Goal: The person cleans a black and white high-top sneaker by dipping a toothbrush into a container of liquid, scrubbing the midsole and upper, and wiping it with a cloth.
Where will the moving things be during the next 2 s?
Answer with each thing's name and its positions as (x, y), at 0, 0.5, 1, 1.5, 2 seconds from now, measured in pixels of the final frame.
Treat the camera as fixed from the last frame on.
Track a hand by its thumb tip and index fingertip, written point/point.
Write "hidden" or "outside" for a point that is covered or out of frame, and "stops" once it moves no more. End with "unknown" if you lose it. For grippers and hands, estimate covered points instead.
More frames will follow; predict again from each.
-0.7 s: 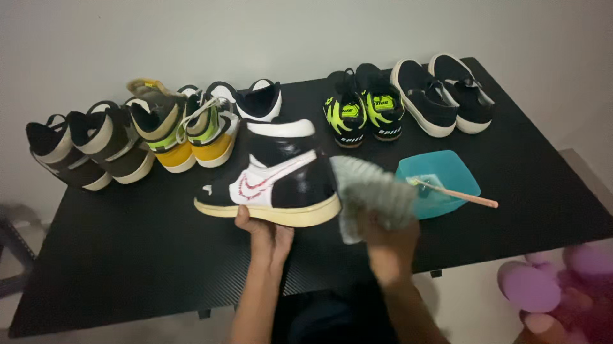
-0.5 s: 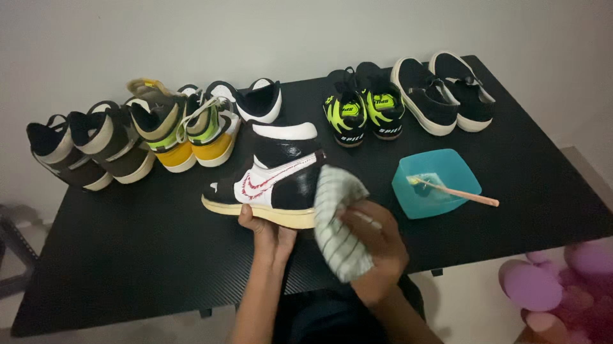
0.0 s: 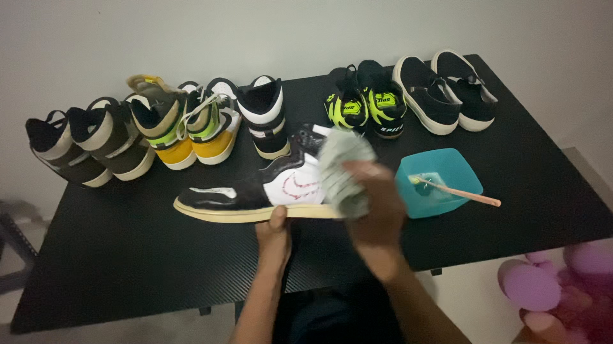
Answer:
black and white high-top sneaker: (276, 185) (259, 169) (260, 174) (278, 186) (264, 175)
checkered cloth: (345, 172) (403, 175) (339, 192) (352, 172) (373, 203)
left hand: (290, 207)/(275, 191) (229, 191)/(251, 174) (229, 201)/(254, 175) (244, 206)/(270, 179) (264, 193)/(287, 183)
right hand: (342, 185)/(349, 166) (380, 181)/(421, 170) (333, 213)/(350, 194) (348, 191)/(357, 170) (373, 221)/(390, 198)

